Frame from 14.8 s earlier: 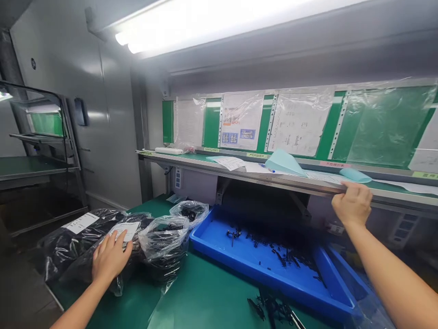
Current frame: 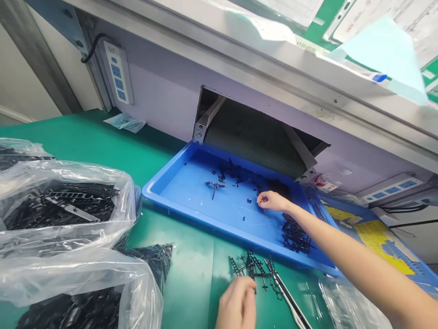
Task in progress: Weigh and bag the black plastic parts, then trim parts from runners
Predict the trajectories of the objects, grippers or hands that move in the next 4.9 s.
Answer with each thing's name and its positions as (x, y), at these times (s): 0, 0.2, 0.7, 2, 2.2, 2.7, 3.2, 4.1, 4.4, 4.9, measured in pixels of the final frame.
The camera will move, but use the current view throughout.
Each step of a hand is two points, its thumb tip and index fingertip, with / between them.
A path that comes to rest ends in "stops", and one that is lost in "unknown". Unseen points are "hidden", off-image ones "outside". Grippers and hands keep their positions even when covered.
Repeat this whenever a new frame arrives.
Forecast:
left hand: (252, 289)/(255, 292) (227, 258)/(235, 265) (229, 257)/(237, 275) (235, 259)/(236, 276) (232, 255)/(237, 278) (223, 251)/(234, 261) (219, 252)/(232, 252) unknown
right hand: (262, 205)/(259, 206) (253, 234)/(247, 234) (260, 190)/(258, 191) (245, 211)/(243, 212) (260, 185)/(258, 184) (254, 203)/(248, 200) (252, 203)/(250, 202) (231, 285)/(221, 275) (243, 178)/(239, 179) (233, 179)/(234, 180)

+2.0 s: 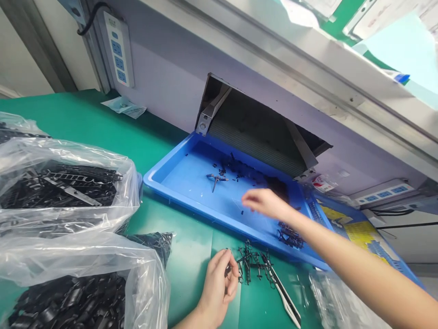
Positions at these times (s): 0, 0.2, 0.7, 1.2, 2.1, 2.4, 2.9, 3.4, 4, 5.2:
left hand: (233, 250)/(233, 266) (231, 246)/(233, 267) (221, 242)/(231, 252) (217, 243)/(230, 244) unknown
right hand: (244, 205)/(242, 206) (259, 181)/(257, 180) (252, 198)/(246, 195) (251, 198)/(248, 197) (229, 273)/(219, 265) (243, 173)/(239, 173) (232, 173)/(234, 174) (245, 180)/(247, 181) (222, 217)/(223, 220) (208, 184)/(206, 180)

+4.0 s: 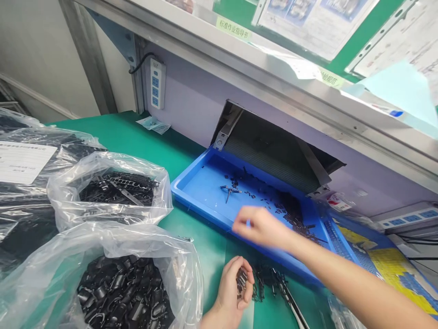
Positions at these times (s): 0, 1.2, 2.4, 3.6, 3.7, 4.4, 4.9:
handful of small black plastic parts: (242, 281) (242, 280) (244, 282) (246, 280) (245, 280) (239, 292) (247, 285)
left hand: (243, 256)/(246, 269) (245, 255)/(249, 270) (245, 252)/(249, 267) (246, 252)/(250, 268) (247, 252)/(251, 268) (234, 253)/(244, 272) (252, 258)/(252, 271)
right hand: (237, 226)/(237, 229) (222, 195)/(220, 191) (245, 182)/(243, 182) (220, 176)/(219, 176) (221, 179)/(220, 178) (242, 287)/(234, 286) (253, 197)/(251, 195)

